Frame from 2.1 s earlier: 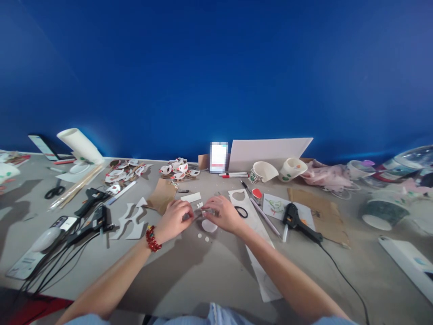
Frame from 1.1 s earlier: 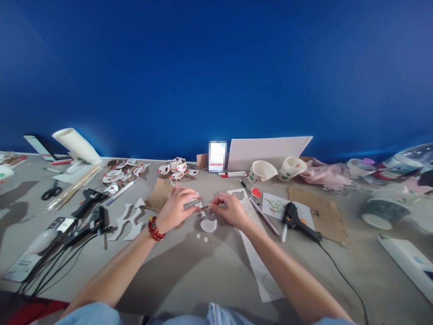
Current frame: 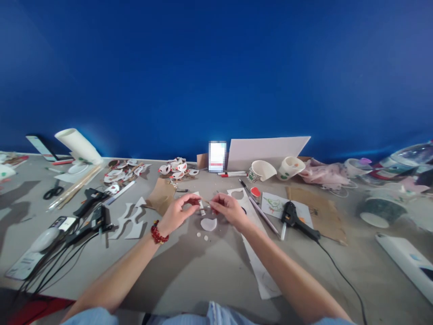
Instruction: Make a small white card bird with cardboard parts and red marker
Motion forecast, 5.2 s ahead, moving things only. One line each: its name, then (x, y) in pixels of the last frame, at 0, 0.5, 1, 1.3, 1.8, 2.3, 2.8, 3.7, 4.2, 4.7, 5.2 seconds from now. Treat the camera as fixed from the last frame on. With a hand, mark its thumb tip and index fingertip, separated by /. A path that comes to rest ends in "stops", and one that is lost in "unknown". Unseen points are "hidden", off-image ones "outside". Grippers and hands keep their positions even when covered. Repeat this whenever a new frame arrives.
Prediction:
left hand: (200, 207)/(202, 202) (198, 210)/(196, 211) (194, 206)/(193, 208) (192, 208)/(193, 210) (193, 209)/(196, 211) (195, 211)/(195, 211) (196, 211)/(197, 213) stops
right hand: (212, 202)/(214, 207) (220, 205)/(221, 208) (215, 210)/(214, 213) (208, 208)/(206, 211) (210, 208)/(208, 209) (208, 208)/(208, 210) (206, 209)/(205, 210) (209, 210)/(208, 211) (208, 212)/(205, 213) stops

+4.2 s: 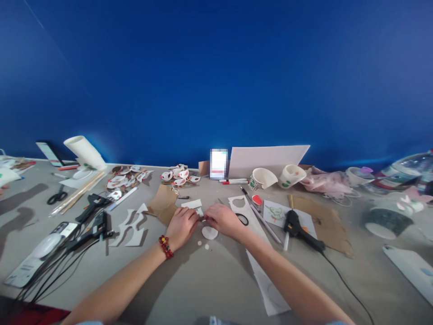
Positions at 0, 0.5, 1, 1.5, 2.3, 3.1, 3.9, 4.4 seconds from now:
black hot glue gun: (296, 229) (296, 229) (296, 229) (296, 229) (296, 229) (296, 229) (342, 229) (290, 219)
left hand: (200, 221)/(199, 221) (199, 220)/(199, 220) (199, 221)/(199, 220) (198, 220)/(199, 220) (184, 206)/(192, 194) (190, 211)/(196, 207) (192, 214)/(197, 213) (194, 218)/(195, 220)
right hand: (209, 219)/(206, 221) (207, 221)/(205, 222) (208, 219)/(204, 220) (206, 220)/(203, 221) (240, 232)/(234, 232) (306, 236)/(305, 221) (347, 233)/(326, 228) (291, 228)/(278, 225)

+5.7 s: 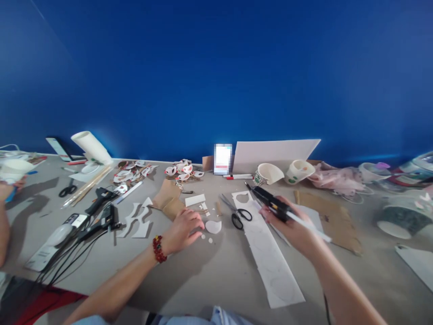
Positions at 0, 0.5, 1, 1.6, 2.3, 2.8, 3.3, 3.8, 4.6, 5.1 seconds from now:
black hot glue gun: (273, 204) (244, 223) (240, 227) (241, 227) (241, 227) (242, 226) (243, 229) (248, 227) (240, 237) (238, 240)
small white card disc: (203, 237) (203, 237) (203, 237) (203, 238) (202, 237) (206, 236) (226, 246) (228, 239) (210, 223) (210, 226)
left hand: (201, 231)/(204, 230) (206, 235)/(204, 237) (205, 236)/(204, 238) (205, 236)/(205, 238) (203, 237)/(204, 239) (205, 235)/(205, 239) (219, 248)/(227, 252) (227, 240)/(228, 238) (210, 226)/(210, 222) (211, 230)/(213, 225)
right hand: (262, 213)/(265, 211) (237, 230)/(236, 225) (235, 235)/(234, 226) (237, 235)/(238, 221) (235, 234)/(236, 223) (233, 235)/(234, 233) (230, 244)/(231, 245) (231, 237)/(233, 237) (234, 243)/(234, 232) (232, 247)/(233, 235)

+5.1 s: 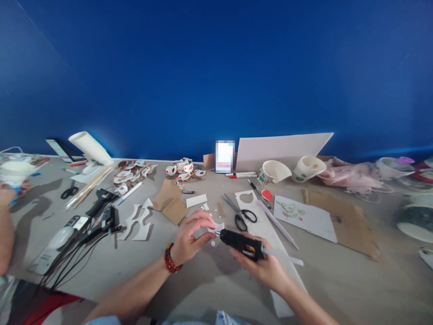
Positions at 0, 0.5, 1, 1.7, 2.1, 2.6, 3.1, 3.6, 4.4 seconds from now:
black hot glue gun: (243, 245) (245, 246) (243, 250) (240, 256) (240, 259) (242, 260) (254, 242) (240, 235) (234, 229)
small white card disc: (212, 230) (213, 230) (215, 232) (215, 233) (215, 233) (213, 231) (211, 226) (212, 222) (211, 219)
left hand: (214, 234)/(215, 229) (215, 233)/(215, 230) (216, 234)/(215, 231) (216, 236)/(214, 235) (215, 236)/(213, 234) (213, 231)/(211, 232) (213, 228)/(212, 227) (210, 225)/(208, 230) (213, 223)/(211, 226)
right hand: (237, 251)/(237, 238) (237, 253)/(237, 241) (233, 253)/(234, 250) (236, 258)/(234, 252) (238, 255)/(234, 251) (242, 253)/(236, 250) (241, 242)/(244, 242) (232, 241)/(232, 229) (228, 236)/(224, 232)

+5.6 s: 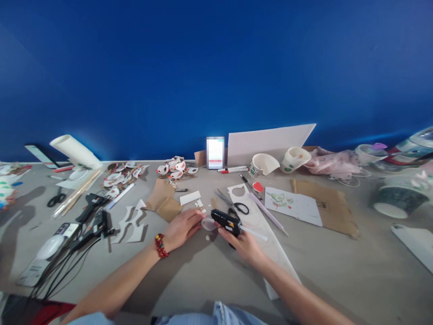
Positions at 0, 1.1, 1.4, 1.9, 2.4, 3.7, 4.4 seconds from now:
black hot glue gun: (227, 223) (227, 223) (227, 223) (227, 224) (242, 216) (244, 216) (228, 222)
left hand: (202, 226)/(207, 218) (201, 233)/(205, 224) (201, 233)/(206, 225) (196, 226)/(200, 223) (211, 232)/(217, 216) (208, 239)/(208, 228) (206, 224)/(210, 222)
right hand: (221, 229)/(216, 222) (220, 230)/(216, 225) (221, 229)/(217, 225) (221, 230)/(217, 224) (231, 220)/(227, 219) (234, 219)/(231, 220) (222, 228)/(218, 230)

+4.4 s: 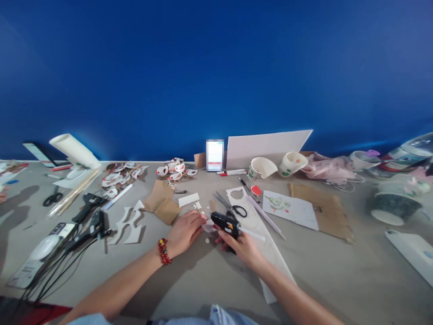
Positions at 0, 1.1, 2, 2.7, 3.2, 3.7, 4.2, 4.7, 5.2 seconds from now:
black hot glue gun: (226, 225) (239, 218) (239, 220) (235, 229) (238, 228) (238, 227) (237, 228) (235, 233) (235, 234)
small white card disc: (207, 241) (207, 241) (206, 240) (218, 246) (221, 241) (221, 241) (206, 219) (206, 223) (206, 224)
left hand: (204, 227)/(208, 225) (186, 213)/(181, 224) (206, 238)/(207, 241) (212, 247)/(218, 250) (221, 243)/(221, 239) (220, 242)/(220, 241) (203, 221)/(204, 218) (206, 225)/(208, 222) (206, 226)/(209, 222)
right hand: (220, 230)/(215, 232) (232, 222)/(226, 225) (229, 225)/(226, 230) (223, 241)/(224, 241) (225, 240)/(225, 237) (225, 238)/(224, 236) (228, 237)/(227, 243) (225, 240)/(228, 248) (223, 241)/(227, 247)

